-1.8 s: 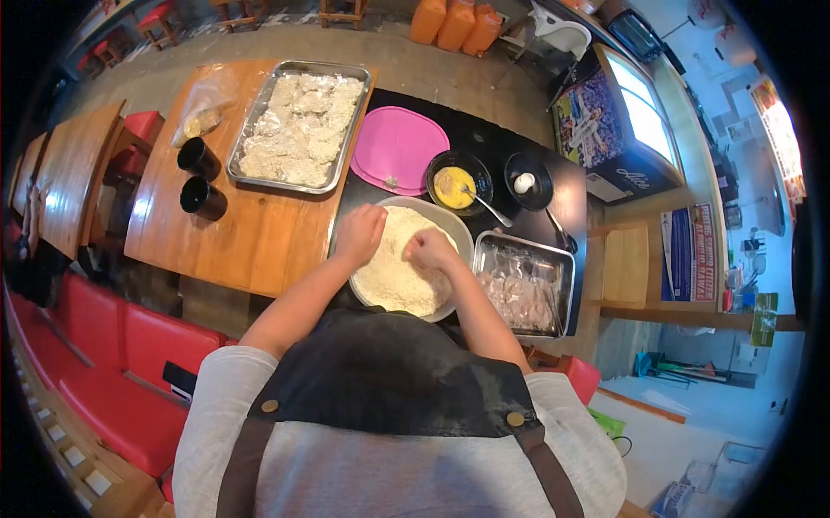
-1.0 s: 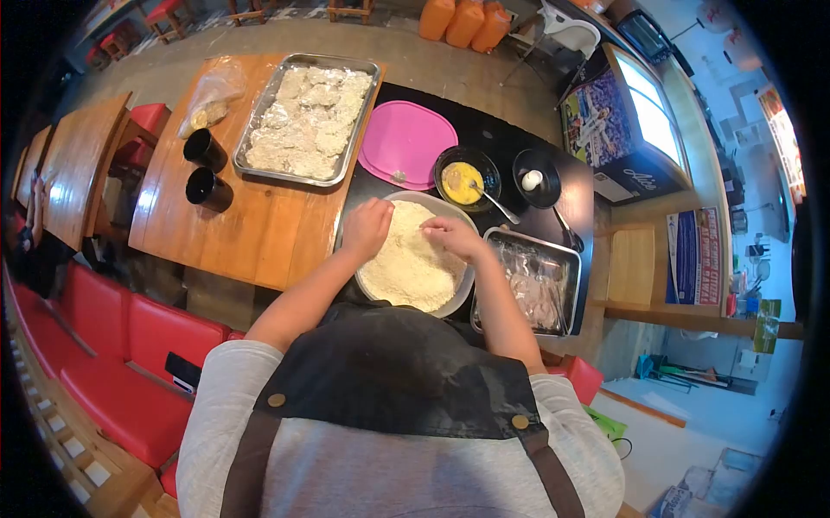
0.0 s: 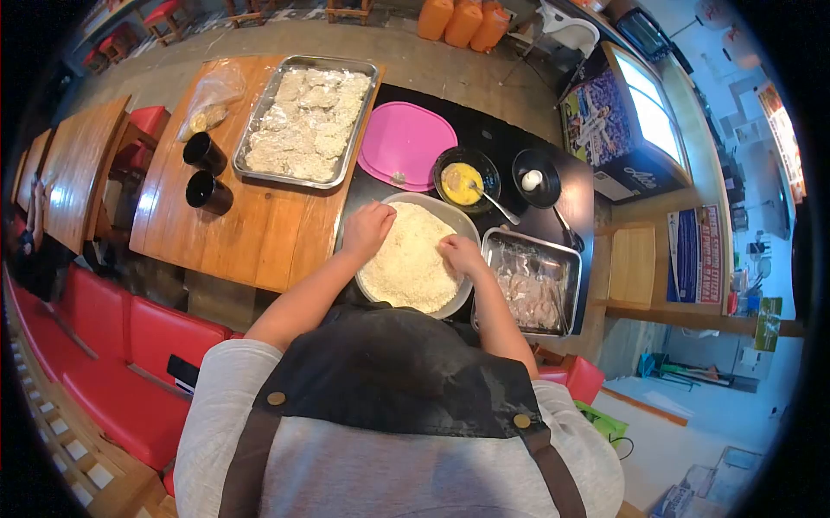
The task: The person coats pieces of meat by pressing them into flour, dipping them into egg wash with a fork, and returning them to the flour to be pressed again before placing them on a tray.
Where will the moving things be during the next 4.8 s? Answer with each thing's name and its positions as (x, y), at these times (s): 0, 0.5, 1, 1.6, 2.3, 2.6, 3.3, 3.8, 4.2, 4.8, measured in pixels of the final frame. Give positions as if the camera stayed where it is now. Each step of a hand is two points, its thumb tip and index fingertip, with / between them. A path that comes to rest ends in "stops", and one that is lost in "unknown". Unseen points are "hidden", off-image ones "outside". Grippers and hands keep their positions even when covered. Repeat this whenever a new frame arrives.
right hand: (435, 242)/(440, 243) (416, 254)/(426, 235) (427, 218)/(420, 219) (390, 249)/(387, 252) (406, 253)/(418, 240) (418, 255)/(425, 243) stops

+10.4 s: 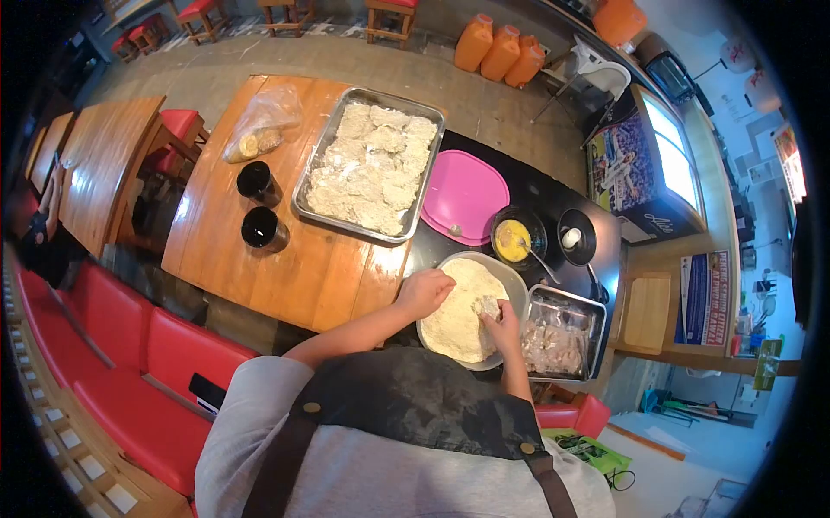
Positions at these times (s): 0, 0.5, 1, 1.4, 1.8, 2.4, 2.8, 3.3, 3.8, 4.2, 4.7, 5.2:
left hand: (451, 284)/(452, 281) (398, 281)/(397, 278) (376, 254)/(371, 252) (400, 228)/(397, 222) (379, 216)/(374, 217) (408, 224)/(401, 216) (385, 205)/(381, 205) (392, 207)/(391, 206) (401, 217)/(395, 213) (385, 192)/(381, 194) (381, 188)/(377, 189) (376, 187)/(372, 189)

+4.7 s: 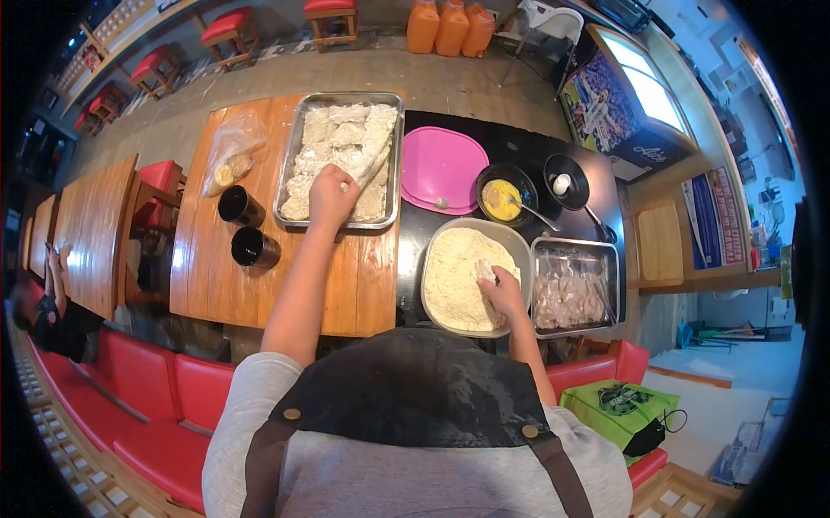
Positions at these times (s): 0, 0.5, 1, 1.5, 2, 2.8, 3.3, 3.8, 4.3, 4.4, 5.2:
small breaded meat piece: (485, 271) (485, 271) (484, 270) (485, 271) (485, 270) (485, 270) (484, 270) (484, 271) (484, 272) (484, 273) (491, 239)
left hand: (352, 178)/(349, 181) (347, 179)/(344, 182) (338, 181)/(335, 183) (380, 196)/(376, 203) (388, 204)/(384, 205) (403, 261)/(405, 256) (408, 265)/(399, 268) (411, 268)/(400, 269) (440, 272)/(437, 268) (455, 275)/(456, 270) (369, 177)/(376, 166)
right hand: (479, 279)/(486, 269) (479, 279)/(487, 268) (480, 279)/(488, 267) (481, 277)/(487, 268) (480, 278)/(487, 270) (480, 277)/(487, 271) (479, 278)/(486, 273) (480, 278)/(487, 274) (478, 280)/(485, 273) (482, 278)/(490, 270) (493, 248)/(497, 236)

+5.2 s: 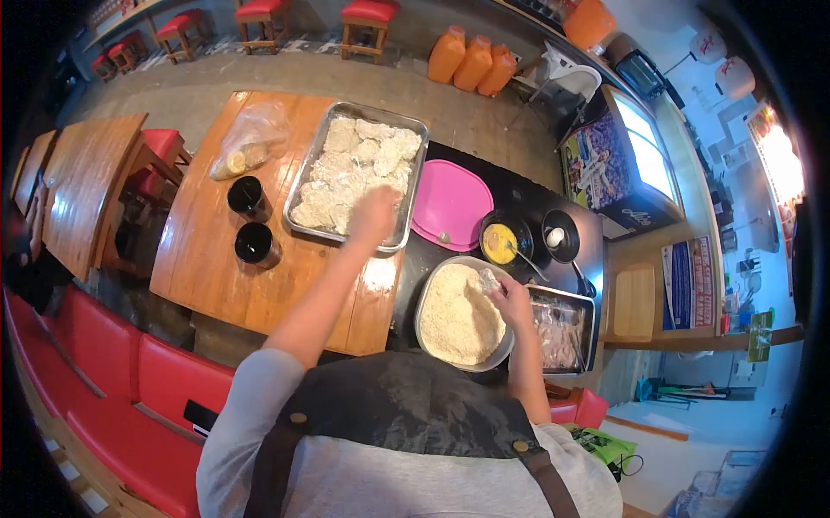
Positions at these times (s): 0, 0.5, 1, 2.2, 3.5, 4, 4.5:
small breaded meat piece: (489, 280) (480, 309) (359, 221) (349, 186) (374, 180) (384, 163) (399, 169)
left hand: (389, 200)/(397, 191) (327, 261)/(323, 262) (316, 279)/(309, 291) stops
right hand: (489, 289)/(494, 278) (480, 304)/(485, 293) (363, 227)/(355, 217) (354, 181)/(346, 174) (374, 180)/(369, 165) (387, 165)/(382, 154) (407, 171)/(405, 156)

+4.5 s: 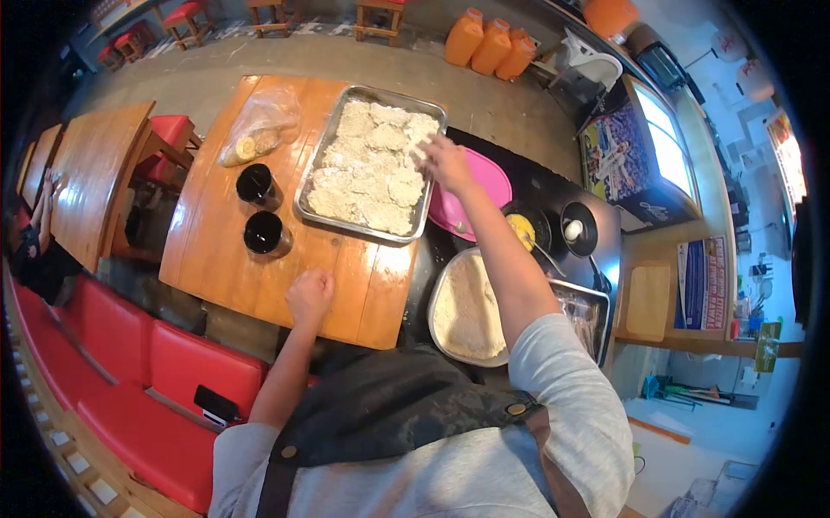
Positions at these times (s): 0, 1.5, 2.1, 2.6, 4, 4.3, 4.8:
right hand: (424, 158)/(421, 142) (362, 161)/(359, 150) (394, 127)/(393, 116) (326, 168)/(327, 159) (332, 174)/(337, 154) (330, 177)/(331, 156) (375, 172)/(373, 159)

